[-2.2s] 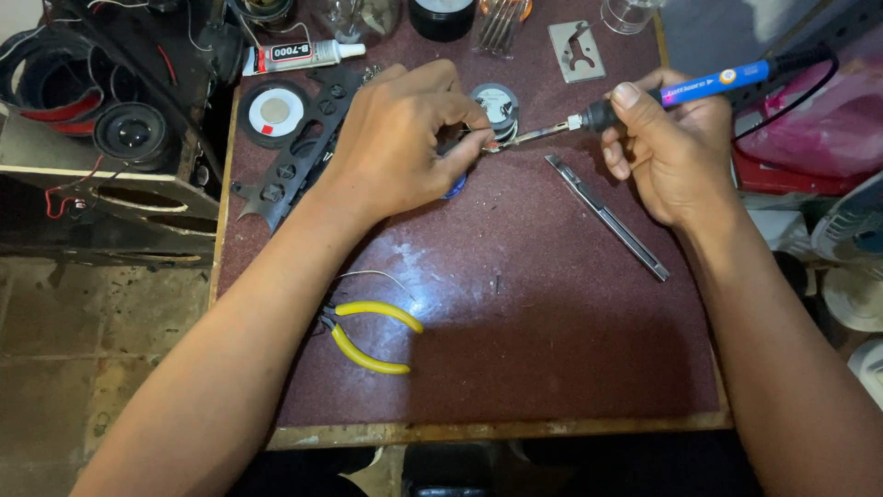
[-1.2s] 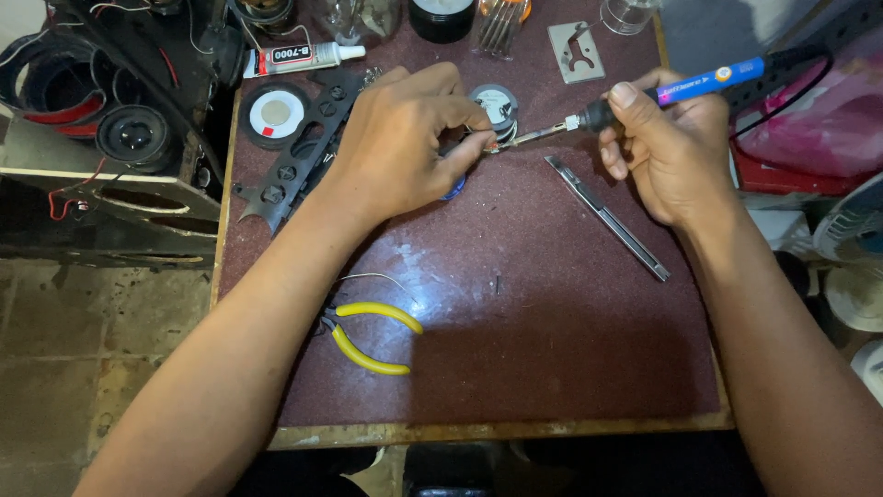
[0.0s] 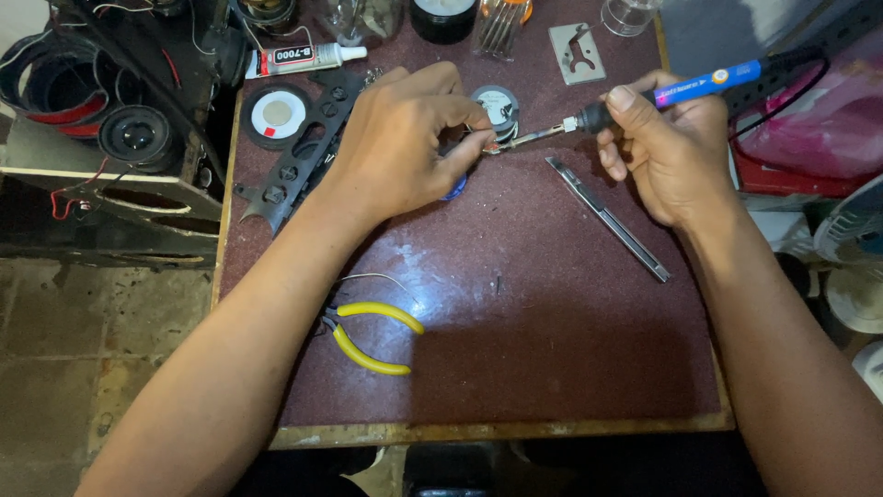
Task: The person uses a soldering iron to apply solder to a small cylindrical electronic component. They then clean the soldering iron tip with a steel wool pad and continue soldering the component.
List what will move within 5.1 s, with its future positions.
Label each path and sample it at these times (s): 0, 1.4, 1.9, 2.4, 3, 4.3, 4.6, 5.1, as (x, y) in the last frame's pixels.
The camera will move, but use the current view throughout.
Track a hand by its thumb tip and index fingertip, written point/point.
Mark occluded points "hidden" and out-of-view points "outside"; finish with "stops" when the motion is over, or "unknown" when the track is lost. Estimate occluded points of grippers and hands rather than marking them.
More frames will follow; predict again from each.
blue soldering iron with black grip: (600, 116) (602, 115) (601, 116) (602, 115) (602, 115) (605, 116) (623, 117) (639, 116)
left hand: (488, 137)/(485, 130) (488, 138)/(485, 130) (488, 136)/(487, 129) (490, 139)/(488, 130) (489, 138)/(487, 126) (485, 132)/(490, 134) (476, 146)/(479, 144) (447, 118)/(472, 111)
right hand: (608, 95)/(622, 108) (612, 92)/(623, 107) (612, 92)/(624, 108) (613, 91)/(625, 108) (610, 92)/(624, 108) (617, 91)/(627, 109) (635, 92)/(649, 111) (656, 91)/(661, 108)

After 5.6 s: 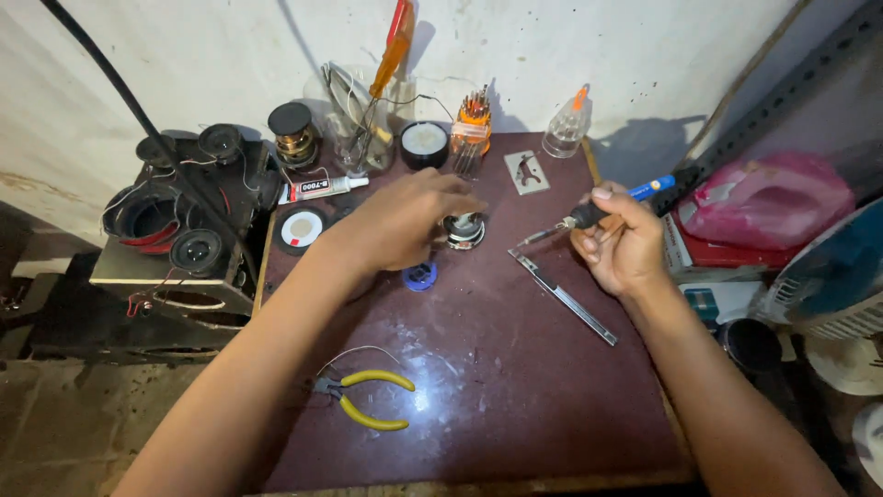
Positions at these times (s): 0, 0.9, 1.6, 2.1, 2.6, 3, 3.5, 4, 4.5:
blue soldering iron with black grip: (590, 213) (610, 222) (547, 299) (538, 299) (534, 298) (537, 298) (544, 297) (541, 297) (559, 303)
small round metal speaker: (465, 229) (462, 298) (491, 369) (488, 366) (491, 359) (494, 351) (493, 354) (489, 352) (504, 367)
left hand: (439, 236)/(480, 211) (469, 338)/(440, 269) (511, 398)/(458, 343) (513, 405)/(455, 344) (505, 399)/(458, 335) (509, 395)/(470, 331) (502, 411)/(477, 325) (502, 411)/(472, 326) (511, 433)/(460, 344)
right hand: (598, 193)/(583, 200) (638, 236)/(617, 199) (561, 381)/(536, 273) (545, 393)/(530, 278) (534, 398)/(525, 277) (526, 384)/(526, 276) (513, 382)/(529, 280) (512, 381)/(525, 282) (534, 418)/(553, 300)

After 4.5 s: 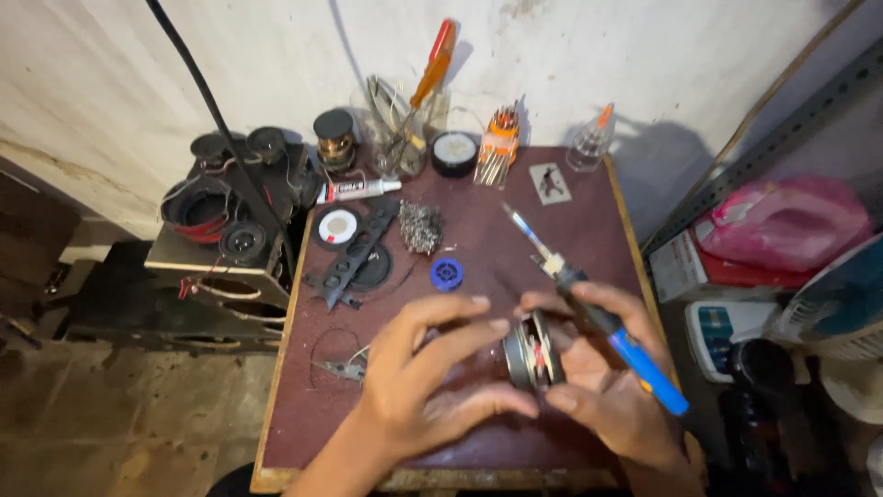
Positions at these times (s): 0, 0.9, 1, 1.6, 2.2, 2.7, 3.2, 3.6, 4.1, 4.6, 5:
blue soldering iron with black grip: (584, 298) (586, 308) (587, 307) (587, 304) (588, 302) (596, 300) (600, 308) (605, 313) (602, 304) stops
small round metal speaker: (531, 353) (539, 369) (538, 368) (541, 365) (541, 361) (558, 364) (552, 371) (549, 379) (537, 377) stops
left hand: (536, 413)/(494, 329) (544, 423)/(531, 360) (549, 424)/(509, 323) (548, 418)/(520, 341) (549, 416)/(511, 363) (508, 391)/(483, 358) (557, 422)/(526, 333) (558, 420)/(514, 359) (542, 411)/(498, 371) (540, 407)/(502, 347) (534, 386)/(511, 345)
right hand: (558, 401)/(578, 296) (571, 416)/(581, 308) (572, 418)/(583, 308) (568, 409)/(581, 307) (573, 408)/(585, 303) (594, 409)/(598, 300) (582, 421)/(601, 316) (585, 430)/(609, 322) (585, 409)/(606, 312) (587, 406)/(600, 305) (582, 394)/(602, 303)

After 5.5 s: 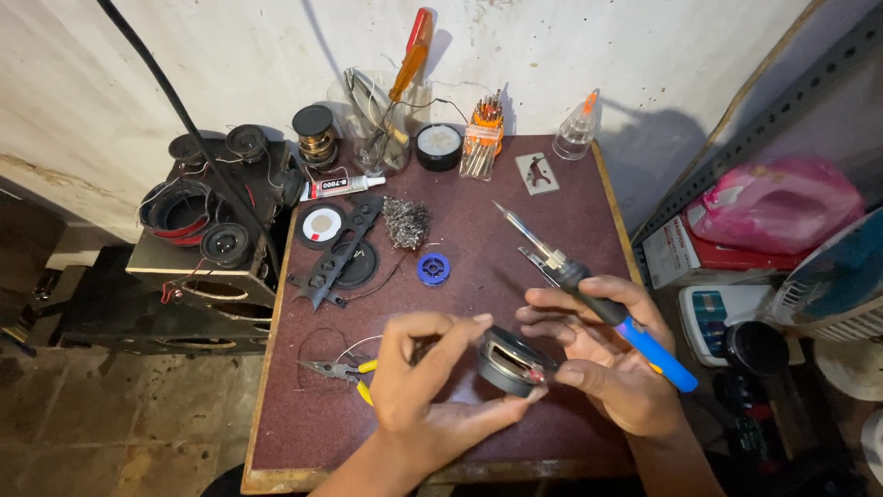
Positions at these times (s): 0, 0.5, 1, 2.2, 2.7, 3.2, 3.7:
blue soldering iron with black grip: (585, 289) (609, 287) (595, 287) (566, 282) (591, 268) (598, 278) (600, 283)
small round metal speaker: (513, 363) (509, 350) (510, 349) (531, 350) (529, 316) (527, 315) (522, 319)
left hand: (538, 384)/(481, 319) (544, 384)/(486, 305) (546, 379)/(483, 305) (542, 393)/(502, 288) (518, 349)/(500, 310) (504, 344)/(500, 330) (495, 343)/(492, 338)
right hand: (565, 375)/(585, 290) (594, 357)/(607, 287) (568, 365)/(590, 289) (572, 393)/(563, 263) (545, 359)/(594, 253) (529, 360)/(599, 268) (521, 365)/(597, 276)

